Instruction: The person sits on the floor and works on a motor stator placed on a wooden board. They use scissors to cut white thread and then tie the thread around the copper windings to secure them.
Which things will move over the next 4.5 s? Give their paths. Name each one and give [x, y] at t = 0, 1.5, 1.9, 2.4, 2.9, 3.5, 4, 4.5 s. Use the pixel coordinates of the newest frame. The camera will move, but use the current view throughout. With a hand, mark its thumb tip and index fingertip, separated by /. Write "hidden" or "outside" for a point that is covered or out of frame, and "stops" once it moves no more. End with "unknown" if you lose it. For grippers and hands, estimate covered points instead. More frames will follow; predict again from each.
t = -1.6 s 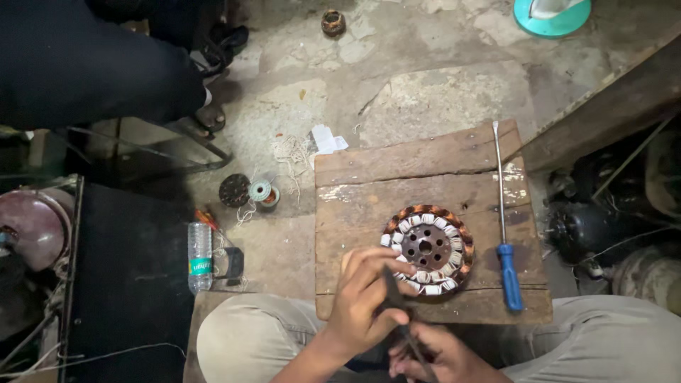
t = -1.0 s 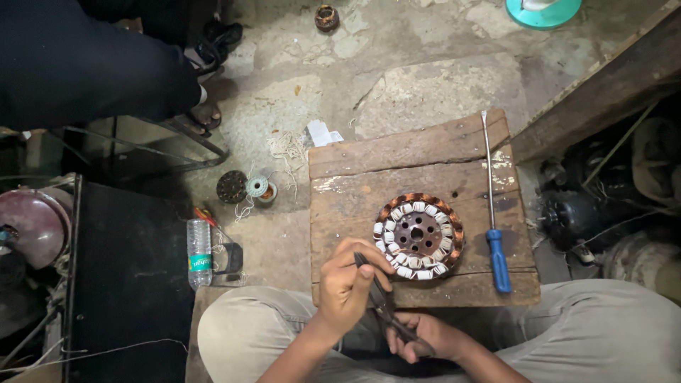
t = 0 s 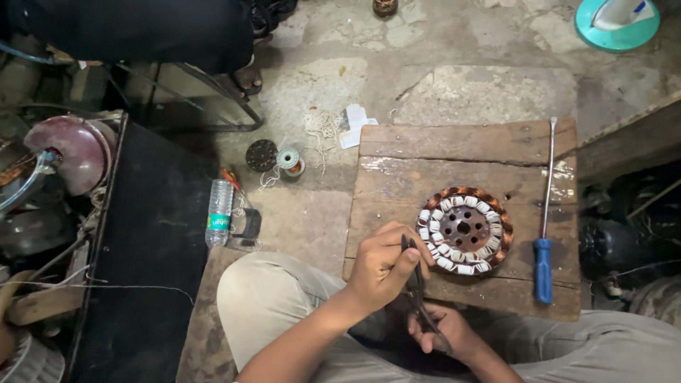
large metal scissors: [418, 297] [408, 303] [408, 302] [410, 298] [400, 298] [410, 289] [401, 328] [403, 312]
left hand: [418, 248]/[420, 273] [416, 248]/[425, 275] [418, 248]/[428, 276] [401, 239]/[424, 256] [337, 180]/[374, 192] unknown
right hand: [423, 347]/[412, 329] [404, 347]/[412, 342] [405, 347]/[412, 343] [407, 345]/[415, 341] [405, 345]/[415, 346] [426, 341]/[419, 341] [413, 352]/[415, 358] [416, 351]/[418, 353]

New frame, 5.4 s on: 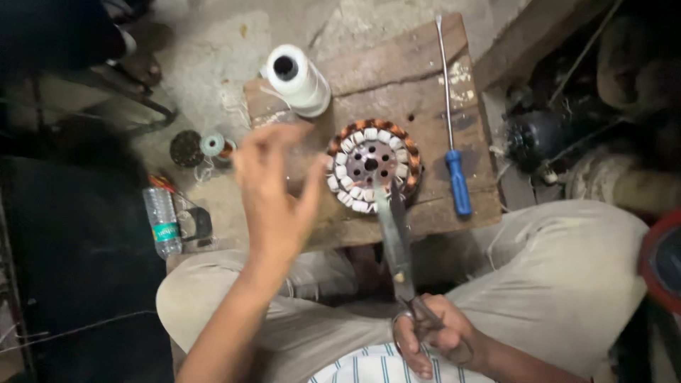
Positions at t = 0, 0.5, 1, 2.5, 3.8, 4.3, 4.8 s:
large metal scissors: [402, 279] [434, 303] [413, 276] [409, 262] [435, 156] stops
left hand: [330, 163]/[306, 129] [389, 202]/[374, 194] [383, 197]/[364, 206] [345, 190]/[345, 202] [351, 193]/[357, 192] [363, 191]/[363, 189] [357, 189]/[356, 186]
right hand: [458, 338]/[421, 350] [508, 347]/[463, 372] [481, 310]/[444, 342] [418, 321]/[419, 326] [378, 197]/[383, 163] [383, 181]/[386, 170] [384, 182]/[385, 172]

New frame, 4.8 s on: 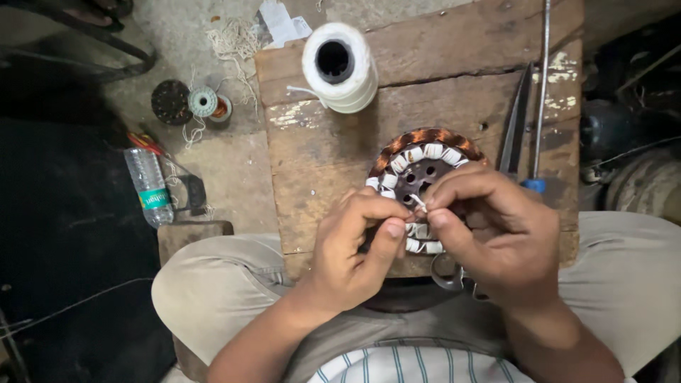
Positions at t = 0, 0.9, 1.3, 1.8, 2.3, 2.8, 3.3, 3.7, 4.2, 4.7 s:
short piece of white thread: [418, 202] [404, 207] [402, 205] [404, 210] [401, 206] [402, 210] [401, 209] [399, 210] [405, 212] [407, 213]
left hand: [401, 221]/[400, 217] [395, 225]/[389, 214] [397, 223]/[389, 210] [403, 225]/[394, 216] [396, 218]/[386, 211] [398, 223]/[391, 214] stops
right hand: [437, 211]/[440, 197] [426, 211]/[430, 196] [410, 216]/[449, 215] [407, 218]/[440, 220] [420, 225]/[440, 217] [414, 214]/[422, 208] [423, 211]/[441, 208] [414, 212]/[418, 205] [407, 223]/[422, 205] [425, 219]/[442, 209]

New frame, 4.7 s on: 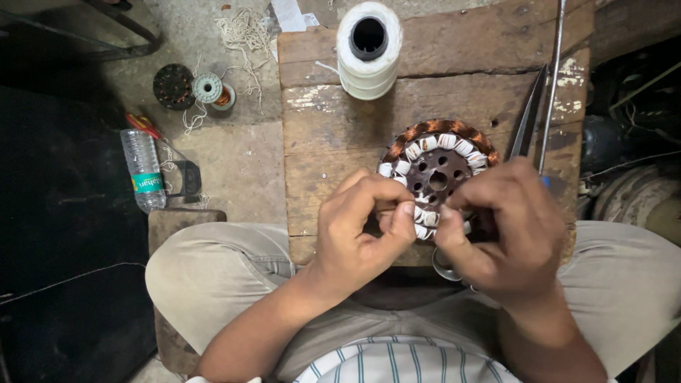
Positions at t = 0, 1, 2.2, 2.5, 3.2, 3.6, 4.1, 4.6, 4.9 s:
right hand: [439, 204]/[456, 194] [436, 199]/[445, 184] [431, 202]/[434, 185] [428, 197]/[432, 179] [431, 204]/[436, 188] [430, 194]/[436, 179] [423, 218]/[427, 201] [429, 195]/[441, 180] [431, 194]/[440, 186]

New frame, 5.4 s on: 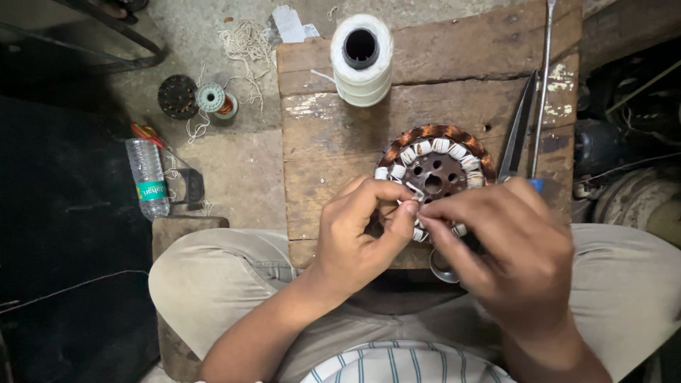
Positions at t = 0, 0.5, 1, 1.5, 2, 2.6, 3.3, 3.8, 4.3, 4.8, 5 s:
short piece of white thread: [415, 193] [415, 189] [419, 198] [416, 204] [402, 194] [406, 203] [416, 206] [417, 216] [403, 209] [414, 207] [416, 209]
left hand: [411, 205]/[403, 199] [412, 206]/[407, 198] [414, 209]/[410, 201] [410, 214]/[409, 206] [398, 210]/[391, 200] [396, 207]/[380, 198] [406, 219]/[393, 211] [403, 220]/[393, 213] [403, 215]/[383, 218] [411, 217]/[378, 224] [412, 214]/[379, 222]
right hand: [432, 211]/[440, 200] [429, 207]/[436, 192] [425, 211]/[442, 198] [423, 221]/[432, 196] [406, 224]/[417, 191] [417, 214]/[426, 197] [430, 224]/[438, 209] [442, 216]/[453, 202] [447, 221]/[465, 217] [436, 224]/[453, 219] [431, 226]/[450, 222]

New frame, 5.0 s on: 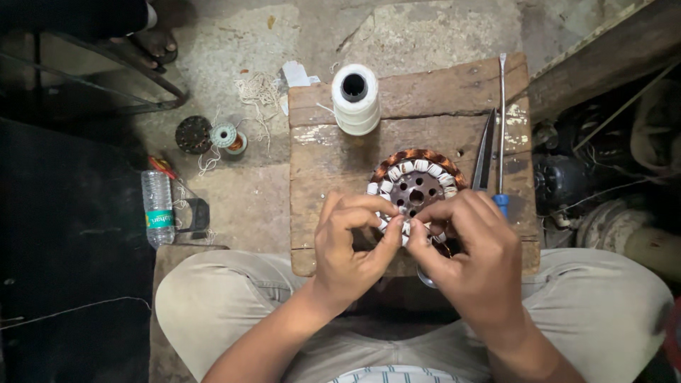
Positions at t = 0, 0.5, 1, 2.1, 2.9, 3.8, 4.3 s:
left hand: [400, 217]/[372, 218] [399, 215]/[367, 224] [401, 214]/[372, 212] [396, 214]/[370, 217] [399, 216]/[381, 218] [397, 217]/[380, 216] [405, 219]/[386, 219]
right hand: [415, 225]/[429, 220] [420, 220]/[435, 219] [426, 217]/[437, 213] [419, 223]/[426, 213] [416, 224]/[427, 214] [421, 221]/[432, 211] [415, 225]/[428, 214]

